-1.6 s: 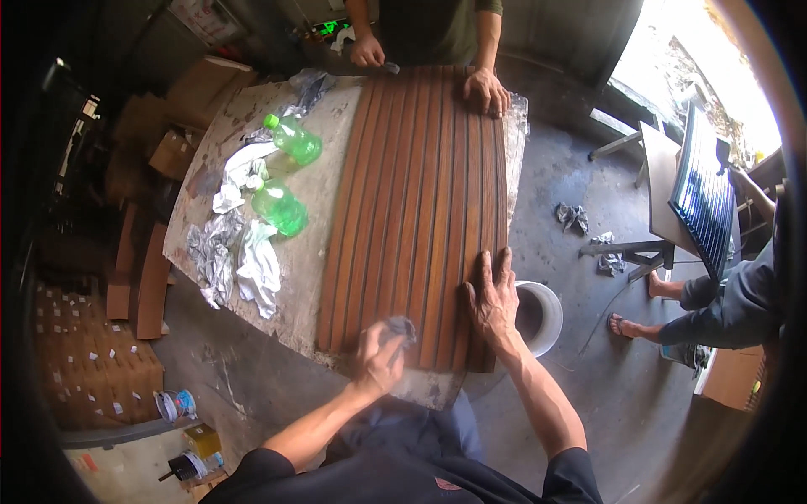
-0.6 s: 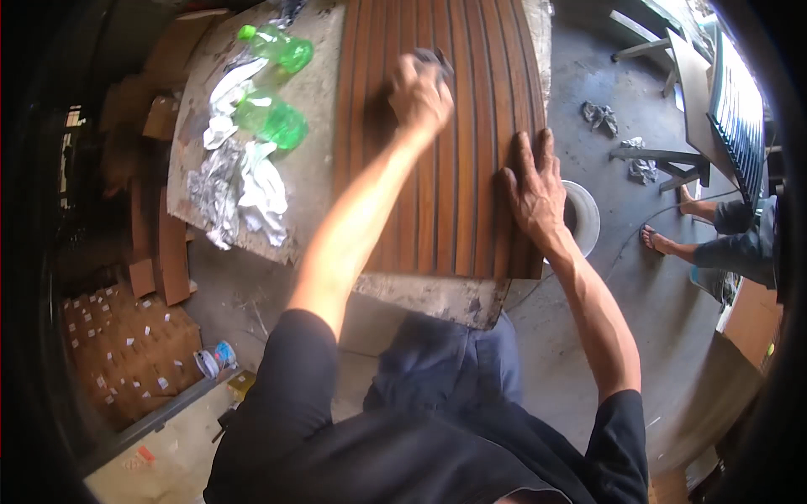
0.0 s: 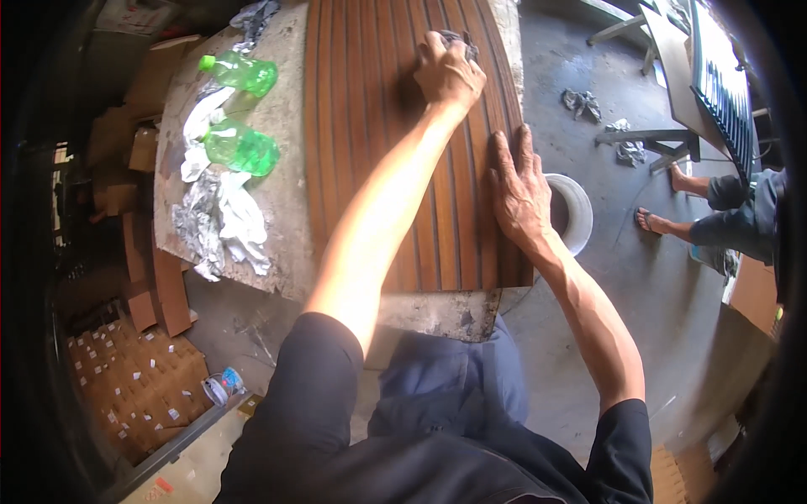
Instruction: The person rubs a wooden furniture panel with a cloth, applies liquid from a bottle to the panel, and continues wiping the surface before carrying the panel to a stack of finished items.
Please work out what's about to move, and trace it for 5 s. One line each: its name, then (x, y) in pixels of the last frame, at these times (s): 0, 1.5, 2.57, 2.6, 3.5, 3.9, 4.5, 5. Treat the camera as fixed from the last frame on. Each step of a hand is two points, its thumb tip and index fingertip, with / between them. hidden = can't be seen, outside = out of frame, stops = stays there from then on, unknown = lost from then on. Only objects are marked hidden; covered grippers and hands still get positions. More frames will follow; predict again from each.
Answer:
dark gray rag: (459, 45) (511, 241) (493, 121) (492, 101) (476, 172) (478, 53) (472, 99) (501, 255)
left hand: (470, 70)/(465, 60) (406, 207)/(406, 173) (412, 222)/(408, 178) (411, 220)/(407, 177) (400, 226)/(398, 183) (407, 224)/(407, 179) (402, 230)/(401, 185) (396, 228)/(398, 184)
right hand: (498, 173)/(507, 132) (493, 267)/(511, 235) (494, 120)/(493, 105) (492, 106)/(492, 93) (477, 179)/(480, 155) (479, 61)/(482, 49) (475, 101)/(482, 82) (494, 254)/(508, 229)

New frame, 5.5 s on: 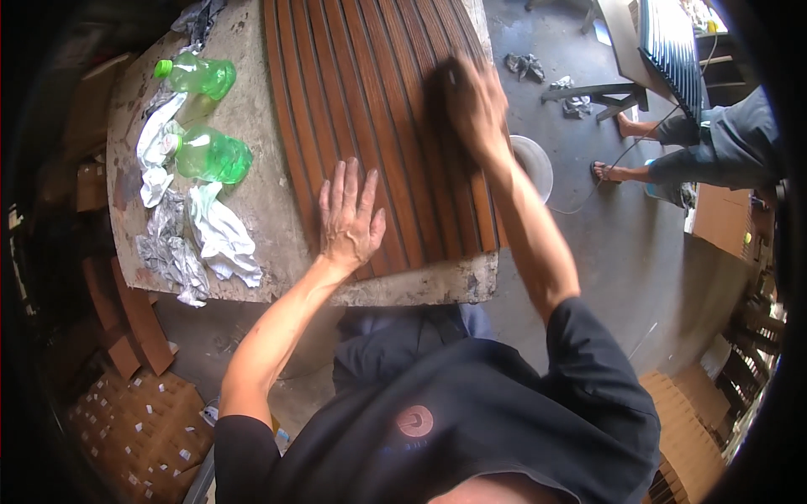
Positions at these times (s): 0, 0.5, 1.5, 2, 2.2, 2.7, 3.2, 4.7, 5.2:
dark gray rag: (451, 78) (477, 28) (485, 141) (458, 27) (472, 125) (453, 20) (486, 204) (480, 69) (497, 216)
right hand: (458, 79)/(459, 58) (468, 32)/(472, 23) (481, 132)/(489, 112) (462, 36)/(464, 21) (473, 120)/(476, 98) (456, 23)/(456, 11) (484, 192)/(485, 173) (477, 69)/(479, 58) (496, 216)/(500, 191)

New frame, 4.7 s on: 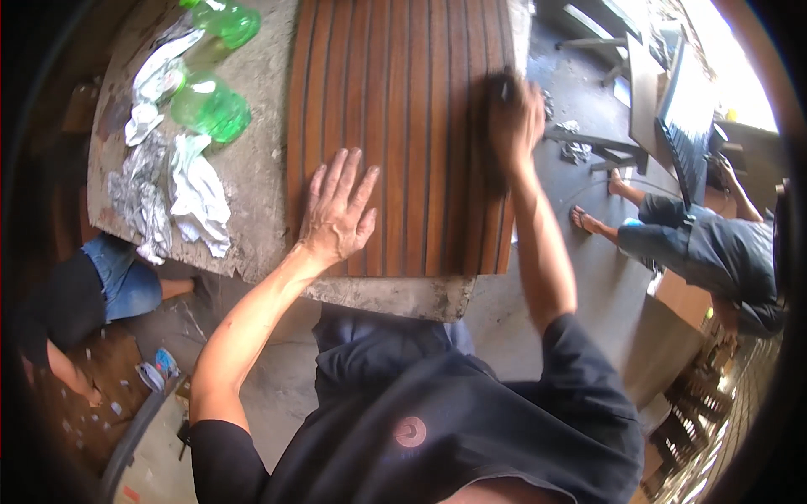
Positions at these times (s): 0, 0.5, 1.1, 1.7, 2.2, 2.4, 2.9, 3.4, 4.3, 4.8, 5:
dark gray rag: (504, 93) (482, 238) (452, 215) (412, 150) (411, 48) (396, 173) (435, 46) (423, 119) (420, 244) (319, 219) (323, 192)
left hand: (367, 210)/(378, 166) (371, 209)/(378, 167) (369, 209)/(375, 167) (345, 198)/(335, 167) (342, 225)/(332, 191) (333, 232)/(320, 198) (339, 231)/(329, 194) (334, 236)/(325, 200) (339, 251)/(329, 213) (334, 234)/(309, 214) (339, 187)/(329, 179)
right hand: (502, 92)/(506, 82) (481, 238)/(492, 216) (455, 211)/(457, 190) (415, 147)/(417, 121) (409, 55)/(418, 30) (397, 170)/(402, 141) (431, 51)/(443, 32) (423, 116)/(431, 93) (414, 259)/(437, 237) (378, 185)/(409, 153) (378, 191)/(410, 155)

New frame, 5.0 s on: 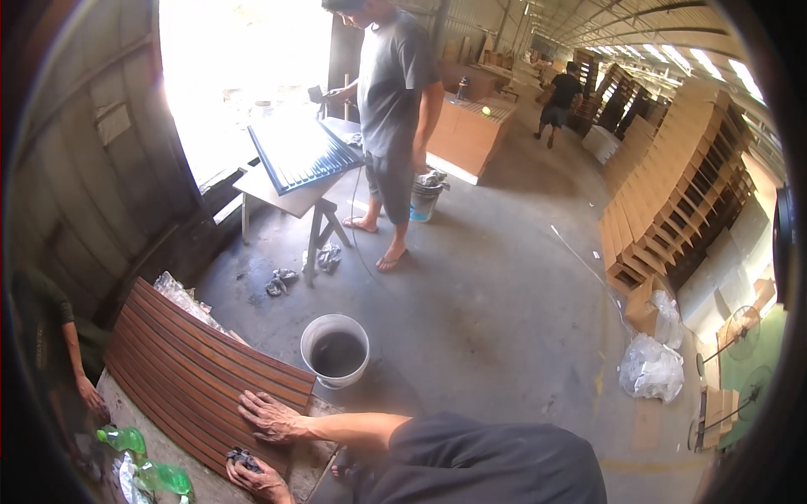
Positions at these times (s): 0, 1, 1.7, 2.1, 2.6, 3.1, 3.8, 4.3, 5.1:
dark gray rag: (243, 461) (243, 461) (257, 467) (223, 444) (227, 438) (202, 429) (252, 450) (221, 414) (268, 447)
left hand: (246, 452)/(234, 453) (251, 461)/(236, 457) (262, 468)/(249, 461) (235, 447)/(223, 441) (242, 443)/(229, 439) (215, 430)/(209, 427) (262, 453)/(252, 446) (228, 421)/(221, 416) (276, 444)/(265, 439)
right hand: (259, 433)/(241, 403) (269, 416)/(248, 391) (270, 416)/(250, 390) (267, 413)/(249, 388) (262, 416)/(245, 390) (260, 420)/(242, 394) (264, 412)/(246, 387) (265, 414)/(245, 388) (264, 377)/(245, 354)

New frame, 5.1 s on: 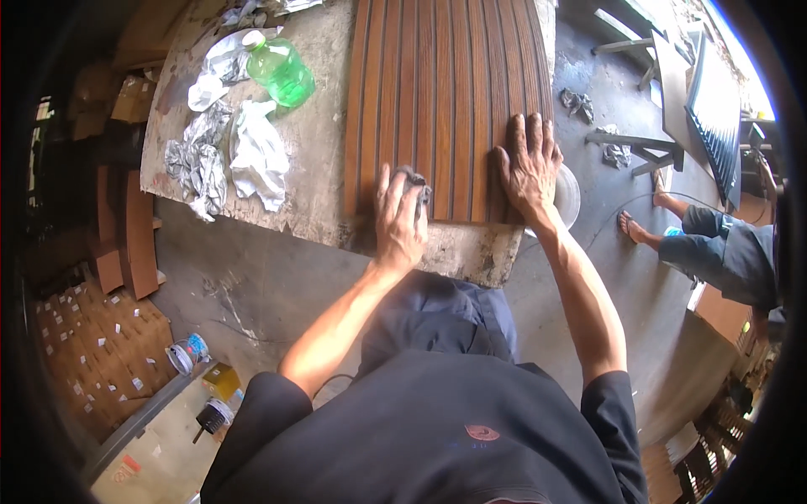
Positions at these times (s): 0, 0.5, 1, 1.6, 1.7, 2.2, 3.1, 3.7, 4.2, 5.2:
dark gray rag: (415, 185) (438, 180) (463, 151) (467, 182) (473, 163) (470, 174) (478, 44) (485, 65) (495, 59) (539, 109)
left hand: (424, 193)/(424, 177) (442, 187)/(444, 174) (466, 164)/(468, 150) (476, 196)/(477, 174) (480, 170)/(480, 152) (479, 183)/(480, 164) (483, 49)/(482, 38) (493, 93)/(493, 81) (505, 83)/(502, 68) (539, 136)/(538, 120)
right hand: (504, 147)/(524, 115) (502, 147)/(523, 116) (501, 146)/(522, 116) (501, 147)/(519, 117) (502, 146)/(519, 116) (504, 148)/(516, 116) (521, 138)/(535, 105) (528, 142)/(540, 113) (539, 143)/(554, 113) (554, 156)/(539, 139)

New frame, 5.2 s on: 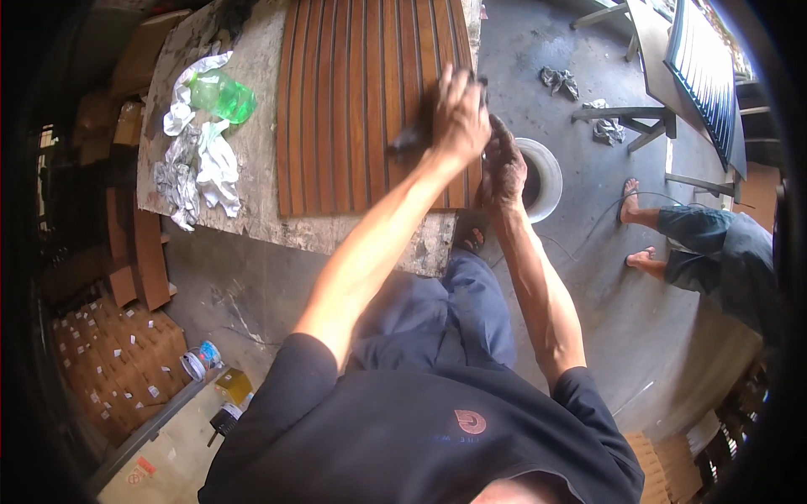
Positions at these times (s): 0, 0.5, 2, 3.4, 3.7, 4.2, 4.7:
dark gray rag: (477, 86) (448, 86) (322, 188) hidden hidden (180, 206) (180, 206)
white cloth: (217, 168) (217, 168) (217, 168) (444, 272) (421, 280) (417, 292) (397, 295)
green bottle with white cap: (221, 96) (221, 96) (221, 96) (221, 96) (222, 92) (212, 164) (235, 155)
left hand: (481, 115)/(478, 98) (465, 108)/(460, 91) (338, 197)/(338, 179) (258, 121)/(237, 76) (259, 103)/(251, 75) (226, 167)/(231, 143) (248, 157)/(245, 136)
right hand: (507, 135)/(491, 119) (489, 139)/(482, 123) (489, 129)/(496, 112) (450, 296)/(454, 267) (435, 304)/(432, 279) (429, 314)/(428, 295) (412, 317)/(411, 300)

